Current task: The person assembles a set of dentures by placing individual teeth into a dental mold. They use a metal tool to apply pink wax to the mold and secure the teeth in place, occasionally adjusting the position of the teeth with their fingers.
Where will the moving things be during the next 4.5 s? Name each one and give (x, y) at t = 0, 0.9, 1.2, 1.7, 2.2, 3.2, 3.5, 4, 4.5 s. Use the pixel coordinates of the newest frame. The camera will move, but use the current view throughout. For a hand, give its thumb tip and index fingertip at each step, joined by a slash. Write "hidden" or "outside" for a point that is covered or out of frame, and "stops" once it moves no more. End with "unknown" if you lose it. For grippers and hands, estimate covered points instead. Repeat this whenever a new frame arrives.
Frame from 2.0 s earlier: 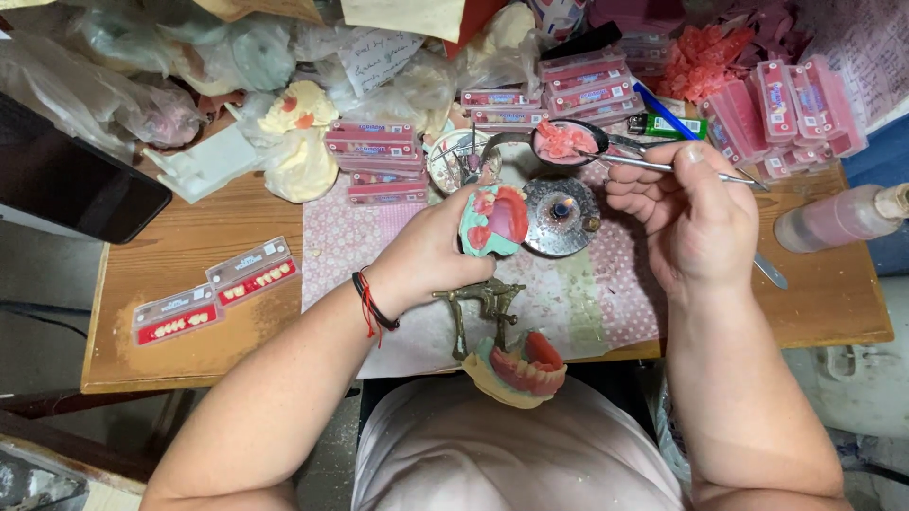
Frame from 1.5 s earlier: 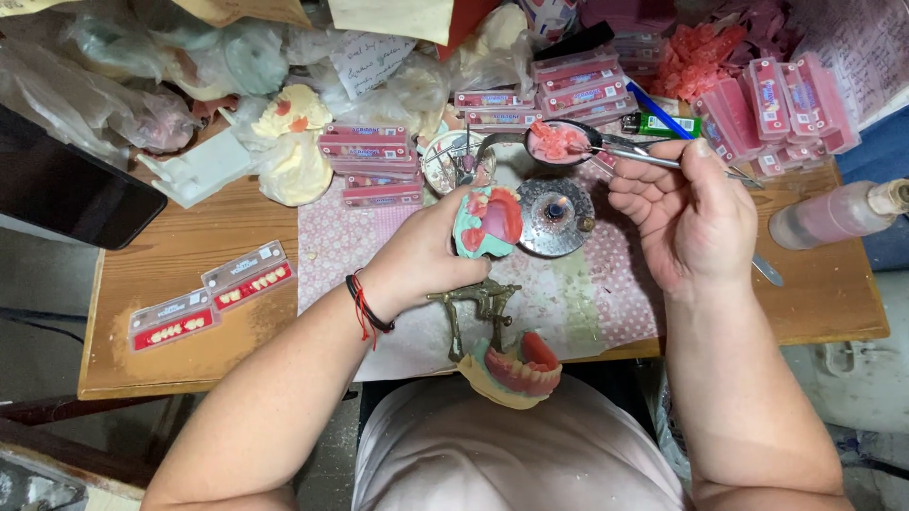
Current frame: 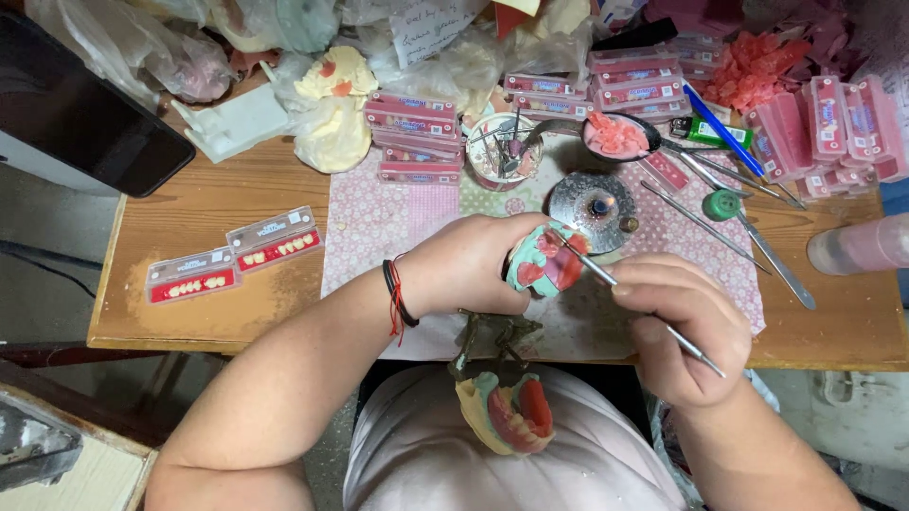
dental molds on metal articulator: (547, 261) (546, 261) (546, 261) (537, 260) (239, 246) (377, 283) (504, 297) (554, 292) (550, 291)
metal wax tool: (635, 298) (616, 324) (697, 308) (679, 257) stops
small white denture tooth: hidden hidden hidden hidden hidden (415, 183) (548, 265) (580, 276) (569, 284)
left hand: (527, 301)/(554, 250) (524, 299)/(561, 234) (517, 301)/(554, 248) (513, 296)/(531, 256) (283, 291)/(270, 212) (372, 329)/(384, 267) (470, 327)/(501, 292) (531, 322)/(549, 292) (531, 313)/(559, 288)
right hand: (649, 315)/(624, 297) (618, 349)/(593, 318) (707, 338)/(669, 311) (683, 259)/(674, 245) (511, 307)/(516, 299) (434, 191)/(418, 184) (556, 275)/(560, 258) (582, 284)/(589, 276) (567, 291)/(568, 279)

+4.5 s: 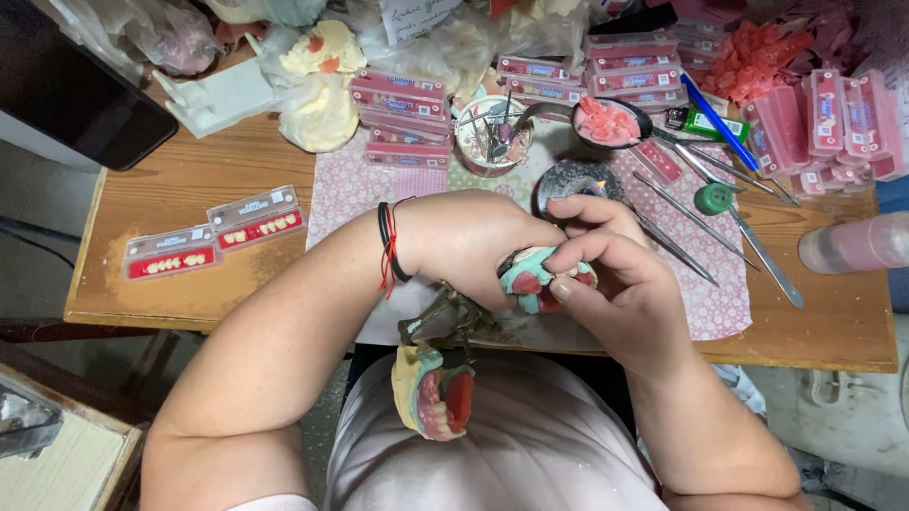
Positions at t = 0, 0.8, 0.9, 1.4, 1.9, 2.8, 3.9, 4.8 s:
small white denture tooth: (555, 273) (556, 270) (555, 270) hidden hidden (545, 269) (547, 259) (544, 255)
left hand: (517, 302)/(547, 277) (504, 296)/(534, 271) (507, 300)/(531, 271) (517, 307)/(534, 268) (515, 307)/(533, 267) (511, 304)/(532, 268) (510, 296)/(530, 256) (511, 300)/(529, 258)
right hand: (553, 280)/(555, 268) (551, 283)/(554, 266) (552, 278)/(553, 267) (548, 276)/(556, 269) (543, 277)/(549, 271) (542, 279)/(551, 267) (550, 273)/(570, 233) (549, 264)/(568, 241)

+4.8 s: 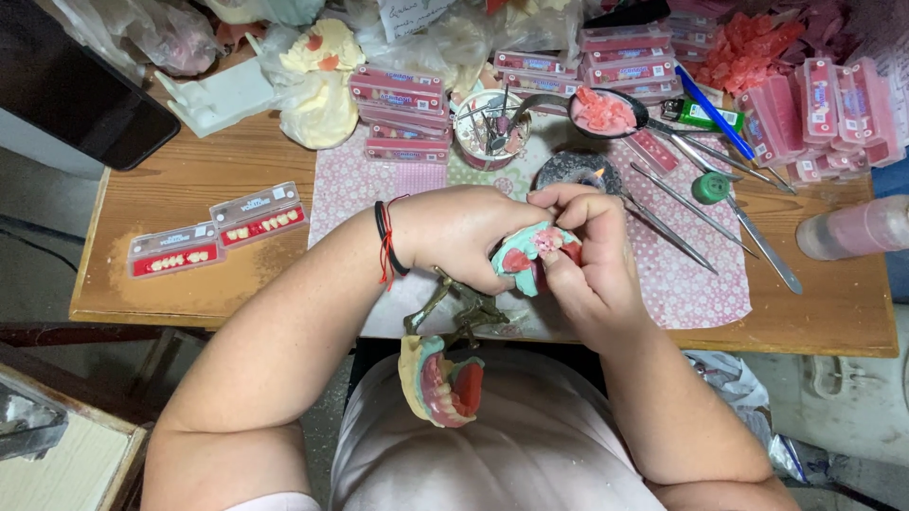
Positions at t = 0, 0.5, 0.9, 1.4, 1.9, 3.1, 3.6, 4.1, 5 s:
dental molds on metal articulator: (531, 255) (527, 248) (529, 250) (534, 255) (519, 231) hidden hidden (415, 274) (404, 271)
left hand: (512, 291)/(529, 250) (512, 280)/(525, 241) (517, 283)/(526, 244) (509, 281)/(522, 245) (507, 270)/(546, 218) unknown
right hand: (549, 254)/(567, 231) (544, 241)/(554, 221) (549, 241)/(559, 227) (708, 215)/(682, 229) (662, 61)/(630, 60) (778, 251)/(777, 238) (759, 208)/(774, 234) (800, 194)/(796, 241) (783, 170)/(775, 192)

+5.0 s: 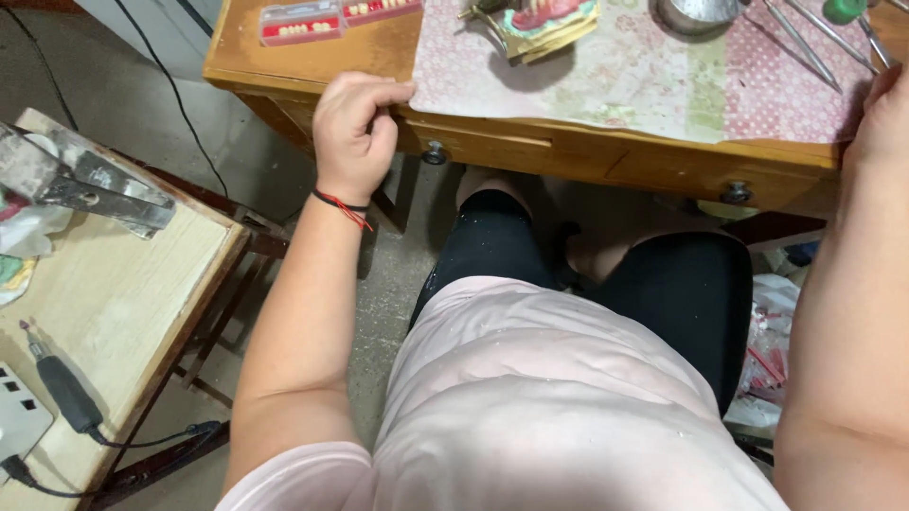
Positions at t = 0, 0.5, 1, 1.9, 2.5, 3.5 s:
right hand: outside/(901, 69) outside/(892, 95) outside/(899, 64) outside/(889, 80) outside/(890, 60) outside/(903, 63)

